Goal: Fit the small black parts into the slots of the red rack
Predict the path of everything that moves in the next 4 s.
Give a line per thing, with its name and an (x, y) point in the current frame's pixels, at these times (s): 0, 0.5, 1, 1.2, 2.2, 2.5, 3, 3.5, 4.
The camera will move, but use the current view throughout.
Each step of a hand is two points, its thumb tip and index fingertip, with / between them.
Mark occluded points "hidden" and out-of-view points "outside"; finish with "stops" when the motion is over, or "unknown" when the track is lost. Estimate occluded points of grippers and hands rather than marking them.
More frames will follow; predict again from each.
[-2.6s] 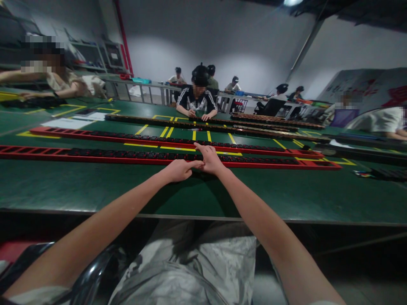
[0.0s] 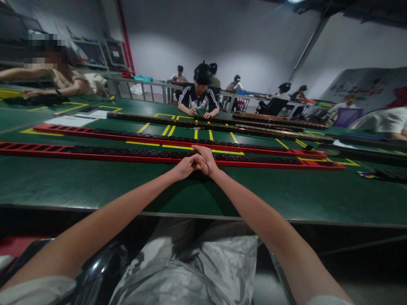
left hand: (199, 166)/(204, 163) (200, 166)/(203, 163) (200, 166)/(202, 162) (201, 165)/(202, 162) (201, 168)/(204, 162) (189, 155)/(190, 152) (188, 155)/(191, 154) (187, 159)/(192, 157) (186, 161)/(192, 157)
right hand: (197, 158)/(190, 147) (195, 157)/(191, 149) (196, 156)/(191, 152) (197, 156)/(192, 152) (196, 158)/(194, 151) (199, 156)/(196, 149) (202, 154)/(196, 150) stops

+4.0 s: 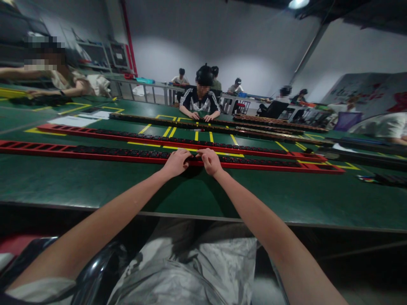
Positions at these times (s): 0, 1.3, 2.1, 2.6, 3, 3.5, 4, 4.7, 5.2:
left hand: (186, 162)/(192, 158) (187, 164)/(174, 157) (177, 159)/(170, 152) (184, 162)/(176, 155) (182, 161)/(176, 154) (174, 151)/(176, 152) (173, 151)/(176, 152) (179, 152)/(176, 153) (179, 152)/(176, 154)
right hand: (201, 155)/(195, 154) (209, 167)/(214, 159) (210, 167)/(214, 158) (209, 166)/(213, 158) stops

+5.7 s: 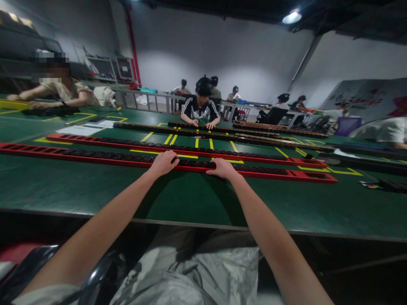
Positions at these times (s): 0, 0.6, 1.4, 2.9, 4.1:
left hand: (179, 160)/(178, 160) (186, 163)/(188, 161) (188, 160)/(186, 163) (188, 161)/(187, 161) (197, 161)/(197, 162)

